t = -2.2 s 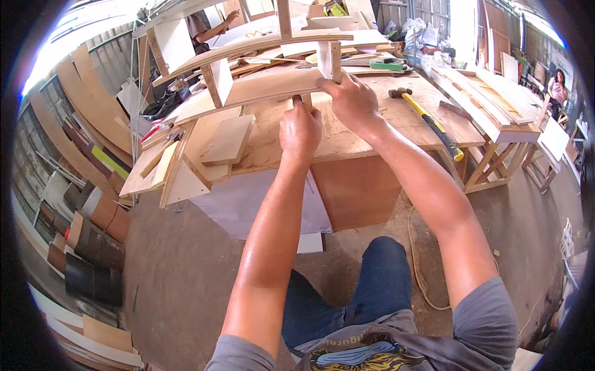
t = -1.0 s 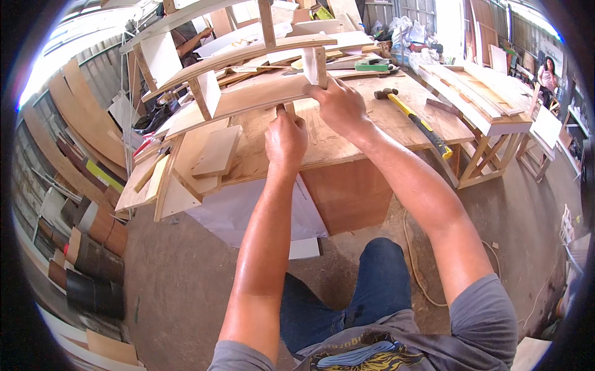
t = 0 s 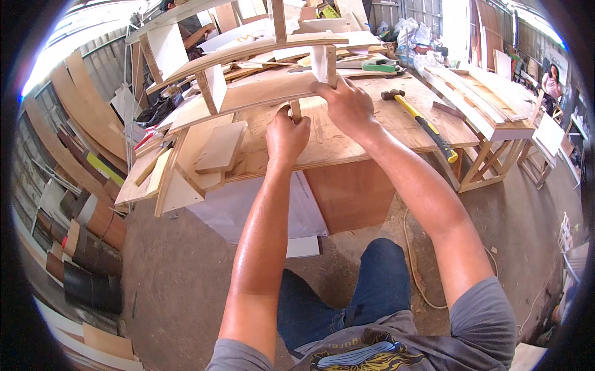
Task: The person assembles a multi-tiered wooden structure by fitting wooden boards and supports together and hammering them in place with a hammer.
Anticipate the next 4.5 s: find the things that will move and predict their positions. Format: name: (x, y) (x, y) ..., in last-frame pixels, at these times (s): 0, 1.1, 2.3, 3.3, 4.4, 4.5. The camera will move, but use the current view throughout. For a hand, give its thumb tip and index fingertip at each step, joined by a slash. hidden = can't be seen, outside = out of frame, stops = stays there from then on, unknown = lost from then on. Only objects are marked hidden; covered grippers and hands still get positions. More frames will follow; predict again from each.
left hand: (308, 117)/(291, 113) (315, 107)/(294, 94) (308, 103)/(299, 110) (308, 106)/(295, 102) (296, 119)/(263, 99) (300, 116)/(272, 91)
right hand: (329, 94)/(317, 90) (286, 82)/(281, 78) (281, 76)/(283, 73) stops

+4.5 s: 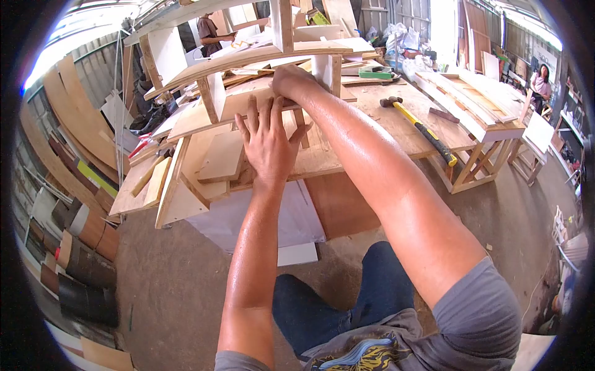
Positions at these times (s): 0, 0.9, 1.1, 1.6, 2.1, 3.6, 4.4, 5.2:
left hand: (306, 124)/(279, 99) (304, 127)/(284, 102) (305, 127)/(283, 102) (303, 128)/(281, 104) (305, 126)/(282, 104) (280, 120)/(280, 103) stops
right hand: (282, 85)/(281, 82) (376, 112)/(373, 111) (369, 117)/(371, 114) (370, 109)/(369, 106) (333, 92)/(332, 88) (302, 94)/(301, 94) (304, 98)/(301, 95) (303, 98)/(300, 95)

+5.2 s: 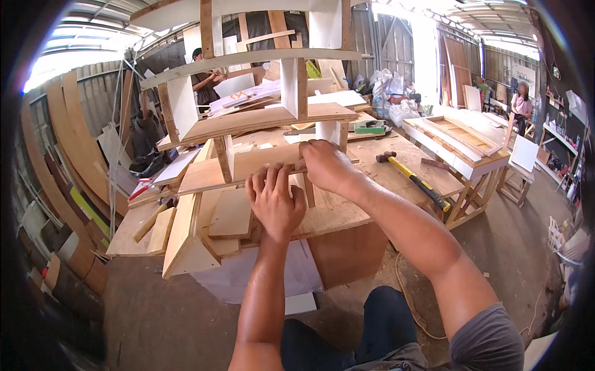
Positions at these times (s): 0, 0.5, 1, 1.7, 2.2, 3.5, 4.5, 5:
yellow and black hammer: (415, 179) (412, 177) (409, 174) (373, 172) (349, 160) (346, 151) (347, 147) (349, 155)
right hand: (311, 161)/(308, 158) (360, 141)/(365, 139) (405, 177)/(413, 172) (389, 183)/(379, 163) (356, 166)/(343, 152) (356, 160)/(343, 147) (358, 160)/(346, 146) (359, 166)/(349, 154)

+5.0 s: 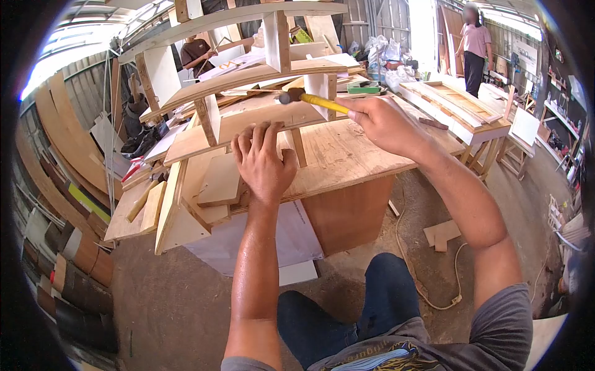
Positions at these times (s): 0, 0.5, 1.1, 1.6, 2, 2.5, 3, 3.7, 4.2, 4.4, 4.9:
yellow and black hammer: (338, 108) (338, 105) (335, 118) (336, 119) (339, 110) (341, 110) (340, 113) (344, 120) (346, 122) (346, 126) (415, 111)
left hand: (283, 149)/(279, 123) (282, 149)/(278, 123) (281, 149)/(277, 124) (281, 150)/(275, 124) (281, 149)/(276, 123) (281, 150)/(277, 123) (278, 150)/(264, 121) stops
right hand: (350, 119)/(339, 108) (350, 115)/(337, 104) (348, 121)/(335, 108) (349, 121)/(333, 107) (348, 121)/(334, 106) (350, 119)/(335, 107) (346, 123)/(331, 106) (347, 124)/(332, 111) (348, 126)/(332, 113) (350, 132)/(334, 118) (425, 120)/(418, 106)

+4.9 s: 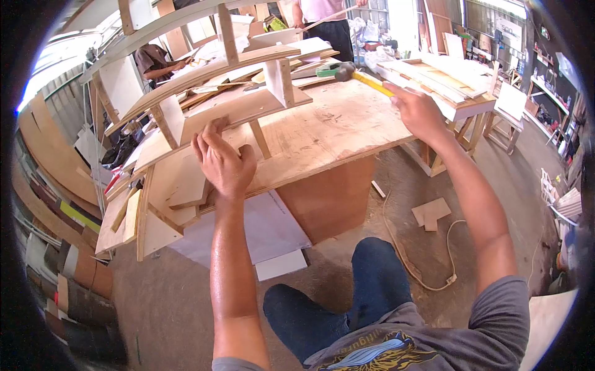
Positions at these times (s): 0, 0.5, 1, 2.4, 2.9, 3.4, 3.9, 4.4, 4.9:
multi-tiered wooden shelf: (199, 76) (197, 75) (198, 76) (197, 77) (217, 66) (245, 40) (274, 30) (257, 53) (260, 53)
yellow and black hammer: (381, 88) (382, 101) (366, 98) stops
white-faced plywood support: (260, 139) (260, 139) (260, 139) (260, 139) (286, 129) (303, 114) (322, 110) (328, 117) (322, 118)
small rectangular plywood board: (188, 184) (188, 184) (188, 184) (194, 172) (199, 162) (211, 143) (231, 148) (221, 154) (223, 152)
left hand: (237, 146)/(218, 120) (236, 148)/(219, 120) (235, 147)/(221, 119) (214, 185)/(187, 174) (209, 174)/(190, 159) (220, 159)/(203, 152) (234, 147)/(220, 149) (230, 144)/(226, 163) (232, 144)/(226, 162)
right hand: (395, 97)/(387, 83) (378, 102)/(378, 99) (337, 134)/(330, 121) (273, 67)/(284, 71) (297, 52)/(309, 57) (331, 41)/(339, 43) (359, 45)/(365, 54) (343, 41)/(354, 45) (347, 44)/(353, 46)

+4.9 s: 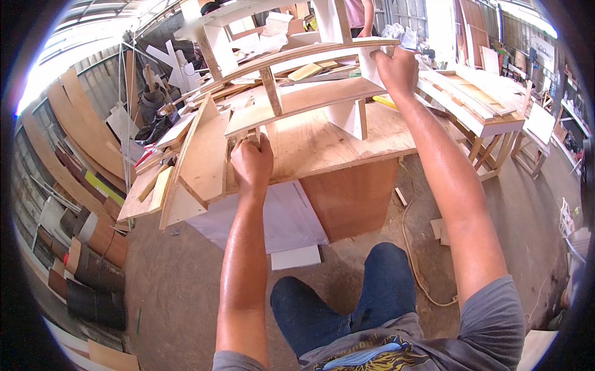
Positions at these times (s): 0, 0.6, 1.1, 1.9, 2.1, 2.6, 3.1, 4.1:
left hand: (263, 133)/(257, 150) (265, 134)/(253, 137) (264, 137)/(257, 144) (263, 139)/(257, 151) (266, 142)/(254, 149) (315, 125)/(317, 111) (332, 118)/(326, 113) (323, 99)/(320, 99)
right hand: (375, 52)/(381, 54) (378, 52)/(385, 57) (379, 55)/(388, 62) (376, 59)/(385, 62) (375, 59)/(385, 60) (381, 77)/(393, 74) (353, 131)/(368, 125) (370, 106)/(393, 98)

